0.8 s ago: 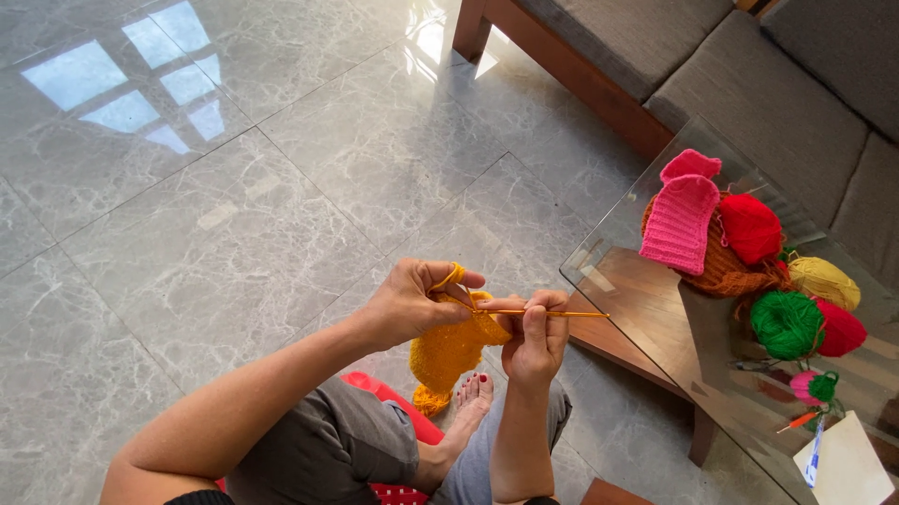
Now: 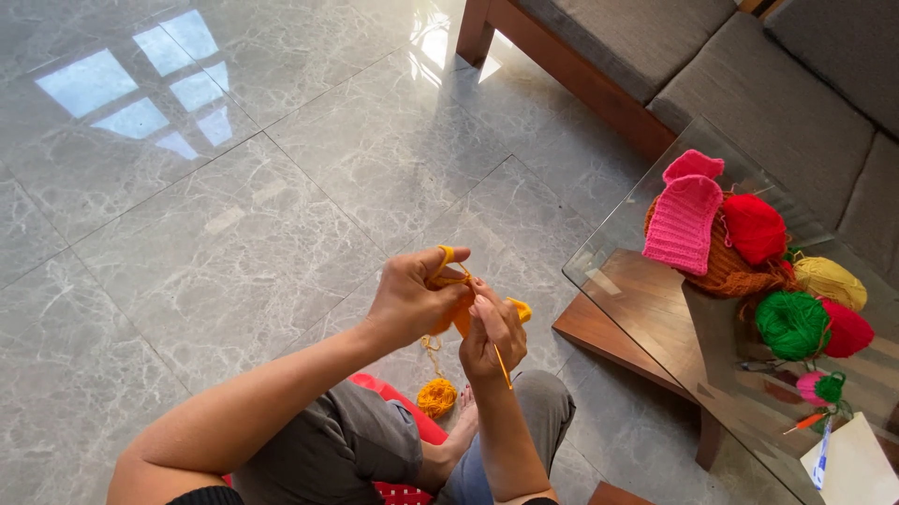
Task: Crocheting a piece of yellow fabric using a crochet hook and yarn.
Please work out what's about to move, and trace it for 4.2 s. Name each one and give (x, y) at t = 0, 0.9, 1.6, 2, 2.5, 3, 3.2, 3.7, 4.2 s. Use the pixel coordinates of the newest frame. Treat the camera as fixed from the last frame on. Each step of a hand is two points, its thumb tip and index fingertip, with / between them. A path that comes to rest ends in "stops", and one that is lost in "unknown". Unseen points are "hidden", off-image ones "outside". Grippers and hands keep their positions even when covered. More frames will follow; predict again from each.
yellow crocheted fabric: (457, 311) (439, 322) (439, 331) (438, 320) (459, 297) (443, 339) (439, 334) (437, 352) (451, 339)
orange crochet hook: (493, 341) (519, 327) (523, 303) (516, 298) (509, 333) (529, 311) (540, 320) (537, 309) (523, 324)
left hand: (465, 293)/(464, 270) (470, 291)/(469, 260) (472, 305)/(471, 285) (470, 299)/(461, 244) (482, 300)/(481, 232) (481, 307)/(478, 235) (477, 308)/(479, 238) (472, 313)/(495, 265) (493, 312)/(490, 246)
right hand: (474, 310)/(475, 301) (505, 313)/(500, 306) (529, 301)/(512, 299) (510, 291)/(498, 288) (486, 298)/(489, 292) (530, 309)/(516, 303) (539, 317)/(527, 314) (551, 309)/(537, 309) (498, 302)/(496, 300)

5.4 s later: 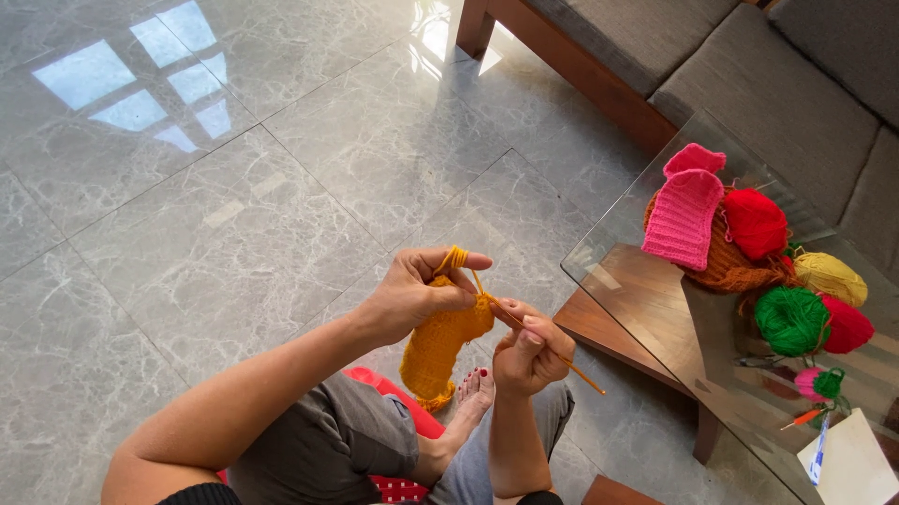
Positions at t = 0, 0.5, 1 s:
left hand: (472, 300)/(485, 256) (466, 308)/(485, 273) (487, 319)/(494, 253)

